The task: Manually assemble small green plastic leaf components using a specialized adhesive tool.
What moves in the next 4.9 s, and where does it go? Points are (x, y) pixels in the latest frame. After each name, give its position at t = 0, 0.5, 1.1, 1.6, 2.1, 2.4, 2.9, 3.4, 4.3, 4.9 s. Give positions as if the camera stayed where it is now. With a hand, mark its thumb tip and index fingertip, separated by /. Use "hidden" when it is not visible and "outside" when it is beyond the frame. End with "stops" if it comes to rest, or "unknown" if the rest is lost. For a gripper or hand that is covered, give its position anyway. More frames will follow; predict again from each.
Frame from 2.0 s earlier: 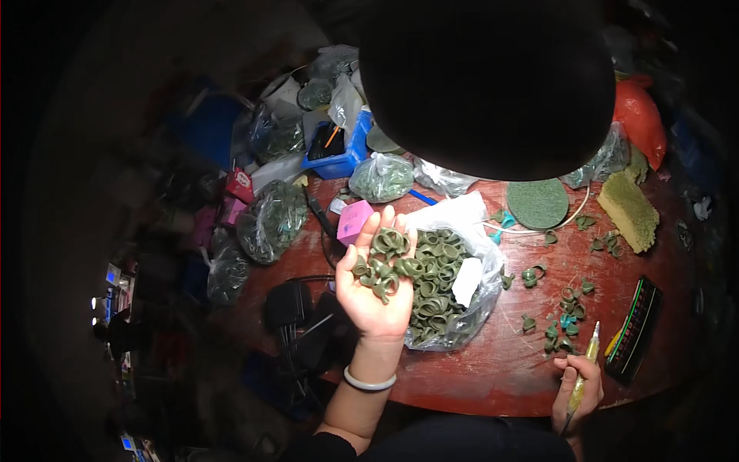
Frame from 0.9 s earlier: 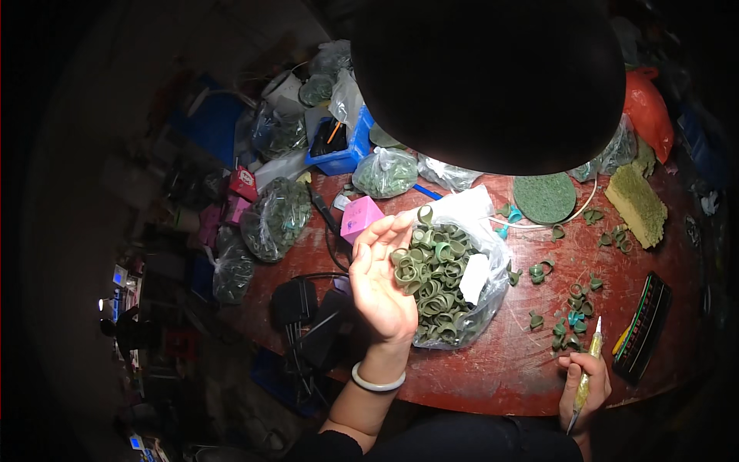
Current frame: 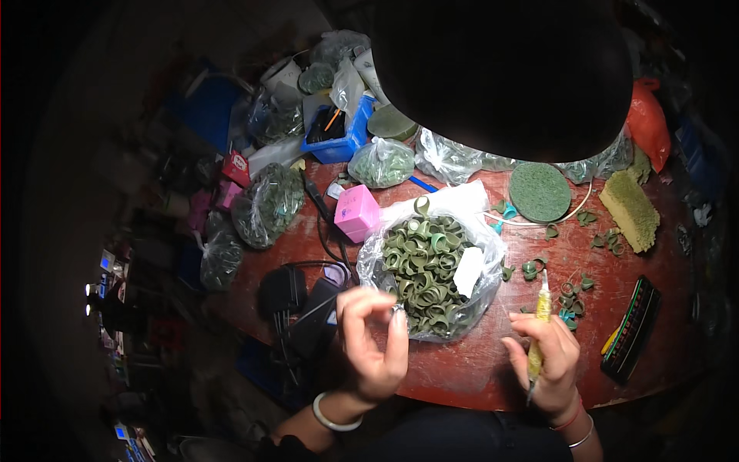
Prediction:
yellow double-tipped pen tool: (539, 331) (497, 317) (479, 302) (546, 330) (548, 336) (573, 325) (572, 351) (551, 372) (581, 373) (576, 372)
open clear bag of green rings: (431, 271) (435, 271) (431, 272) (443, 262) stops
single green plastic ring: (421, 207) (421, 207) (421, 207) (421, 207) (423, 221) (488, 296) (505, 321) (507, 315) hidden hidden
left hand: (394, 315)/(386, 299) (408, 323)/(404, 329) (402, 332)/(396, 338) (401, 282)/(389, 290) (408, 227)/(411, 214) (467, 298)/(469, 273) (484, 318)/(494, 305) (484, 316)/(490, 303) (500, 219)/(505, 198) (484, 226)/(489, 210)
right hand: (512, 341)/(520, 325) (480, 334)/(478, 313) (452, 316)/(463, 295) (514, 329)/(526, 330) (521, 332)/(534, 332) (579, 360)/(552, 312) (544, 344)/(555, 318) (513, 368)/(529, 340) (568, 355)/(585, 343) (561, 355)/(580, 340)

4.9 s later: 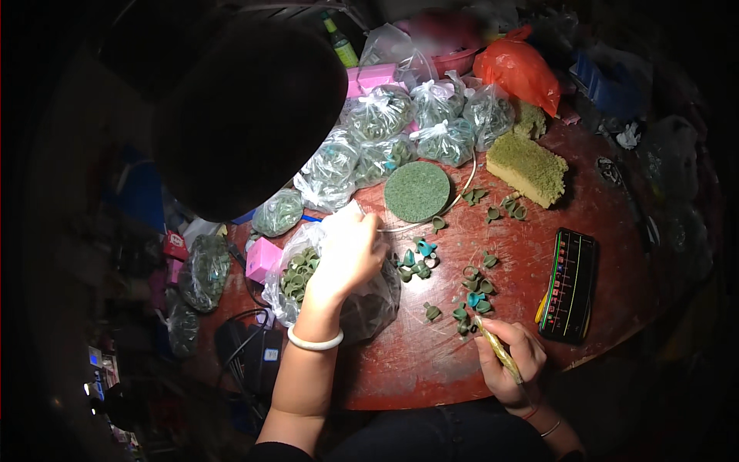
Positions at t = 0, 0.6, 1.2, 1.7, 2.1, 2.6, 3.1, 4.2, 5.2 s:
yellow double-tipped pen tool: (500, 351) (499, 352) (495, 352) (504, 350) (508, 347) (512, 349) (485, 328) (489, 313) (499, 320)
cluster of green and teal rings: (475, 298) (475, 298) (475, 298) (475, 298) (481, 311) (474, 313) (459, 307) (470, 296) (462, 273)
left hand: (376, 239)/(374, 224) (374, 257)/(372, 238) (451, 256)/(453, 228) (493, 210)/(503, 188) (506, 249)/(513, 234) (452, 322)/(466, 308) (450, 338)/(445, 293) (442, 314)/(439, 292) (446, 324)/(456, 282)
right hand: (479, 338)/(489, 320) (476, 338)/(486, 321) (474, 340)/(484, 322) (482, 337)/(495, 318) (484, 334)/(499, 317) (489, 329)/(498, 312) (471, 330)/(475, 310) (458, 342)/(474, 304) (470, 330)/(483, 302)

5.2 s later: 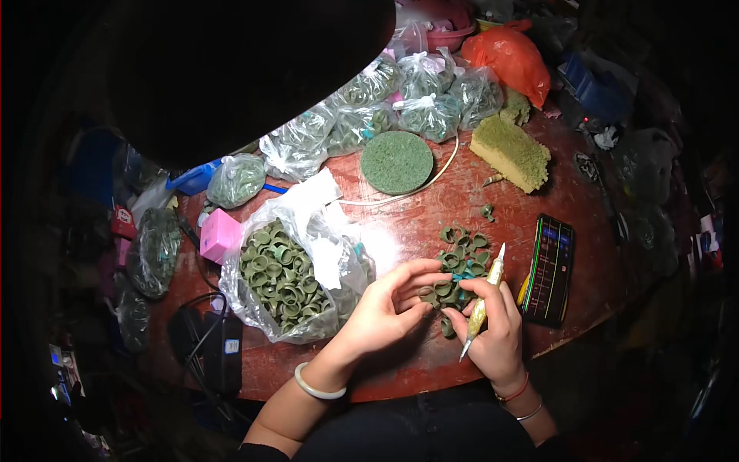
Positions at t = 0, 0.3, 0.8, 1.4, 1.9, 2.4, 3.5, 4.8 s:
yellow double-tipped pen tool: (483, 303) (478, 302) (478, 303) (469, 305) (463, 303) (475, 302) (512, 324) (488, 295)
small bunch of green rings: (442, 295) (439, 295) (432, 293) (431, 300) (426, 305) (425, 290) (414, 287) hidden
left hand: (425, 307)/(436, 263) (428, 309)/(438, 265) (435, 309)/(444, 272) (427, 295)/(438, 282) (417, 277)/(443, 272) (407, 268)/(437, 265) (418, 302)/(424, 273) (453, 287)/(441, 255)
right hand: (451, 314)/(466, 285) (453, 306)/(462, 281) (454, 300)/(460, 282) (440, 314)/(448, 287) (438, 315)/(444, 283) (444, 315)/(453, 278) (483, 314)/(486, 299) (458, 306)/(480, 258)

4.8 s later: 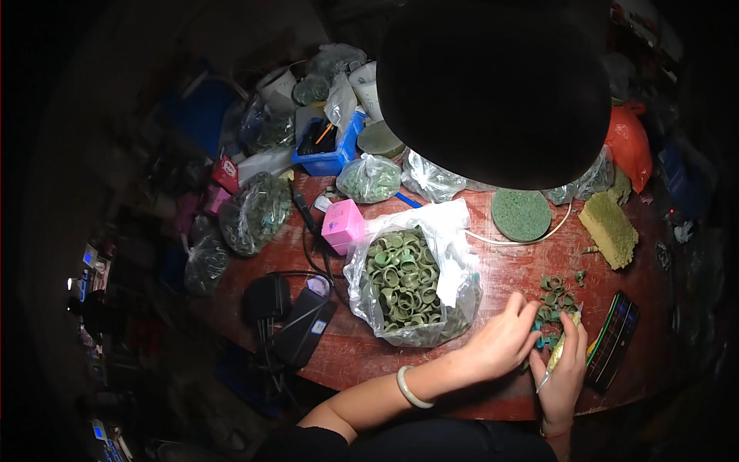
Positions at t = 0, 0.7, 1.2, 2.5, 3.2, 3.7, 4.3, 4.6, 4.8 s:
yellow double-tipped pen tool: (560, 349) (542, 348) (528, 382) (550, 343) stops
small bunch of green and teal rings: (540, 338) (521, 323) (522, 314) (520, 319) (521, 316) (524, 318) (523, 317) (518, 317) (516, 317)
left hand: (535, 333)/(533, 303) (520, 295)/(539, 304) (511, 291)/(531, 294) (517, 300)/(530, 293) (520, 318)/(532, 292) (515, 315)/(532, 292) (518, 311)/(532, 296) (525, 324)/(535, 304) (522, 320)/(531, 302)
right hand: (532, 352)/(565, 314) (523, 342)/(539, 316) (508, 382)/(525, 358) (539, 327)/(550, 315) (527, 333)/(544, 315) (536, 333)/(551, 315) (533, 334)/(550, 311) (523, 339)/(540, 318) (524, 335)/(543, 315)

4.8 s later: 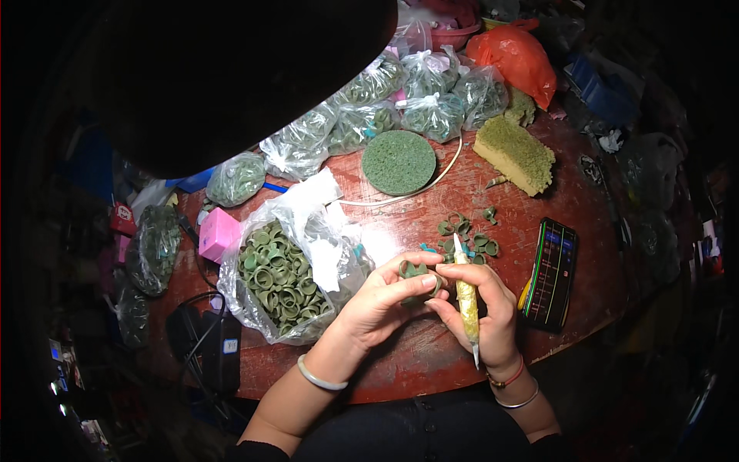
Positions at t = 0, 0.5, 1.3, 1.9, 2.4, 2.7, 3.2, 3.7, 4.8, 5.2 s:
yellow double-tipped pen tool: (468, 300) (474, 304) (487, 304) (505, 297) (529, 302) (531, 303) (501, 298) (498, 297) (453, 322) (464, 314)
cluster of green and teal rings: (465, 239) (465, 239) (465, 239) (465, 239) (484, 253) (452, 285) (407, 278) (414, 283) stops
small bunch of green and teal rings: (420, 281) (421, 283) (247, 259) hidden hidden hidden hidden hidden hidden hidden
left hand: (428, 282)/(437, 257) (423, 277)/(431, 263) (209, 250)/(242, 236) (396, 259)/(393, 225) (490, 284)/(501, 244) (456, 301)/(465, 280) (391, 249)/(420, 241) (397, 255)/(429, 243) (397, 254)/(434, 235) (398, 262)/(436, 232)
right hand: (437, 298)/(449, 272) (447, 292)/(453, 276) (464, 286)/(470, 280) (488, 271)/(487, 255) (522, 267)/(523, 253) (522, 266)/(520, 252) (479, 267)/(481, 260) (470, 275)/(479, 264) (422, 314)/(427, 302) (431, 304)/(441, 293)

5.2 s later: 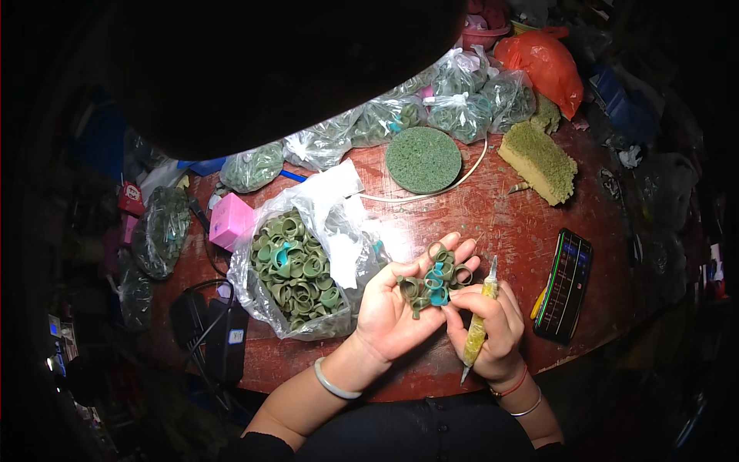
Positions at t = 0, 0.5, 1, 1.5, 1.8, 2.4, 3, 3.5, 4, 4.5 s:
yellow double-tipped pen tool: (479, 320) (467, 338) (485, 318) (515, 312) (482, 287) (495, 310) (503, 307) (505, 300) (462, 287) (458, 288)
cluster of green and teal rings: (434, 283) (442, 289) (436, 289) (427, 284) (399, 272) (441, 286) (422, 285) (430, 285) (235, 249) (292, 247)
single green plastic ring: hidden hidden hidden hidden (461, 252) (474, 284) (462, 275) (463, 290) (257, 225) hidden
left hand: (417, 262)/(456, 235) (425, 274)/(470, 248) (418, 273)/(464, 243) (400, 256)/(440, 239) (381, 235)/(401, 241) (463, 271)/(471, 269) (447, 279)/(450, 270) (460, 291)/(461, 279) (264, 236)/(254, 224) (300, 236)/(290, 230)
right hand: (447, 307)/(460, 298) (434, 328)/(441, 316) (456, 302)/(468, 290) (490, 285)/(504, 274) (462, 283)/(474, 254) (472, 291)/(484, 282) (471, 290)/(488, 279) (473, 285)/(490, 268) (480, 280)/(472, 263) (333, 235)/(346, 215)

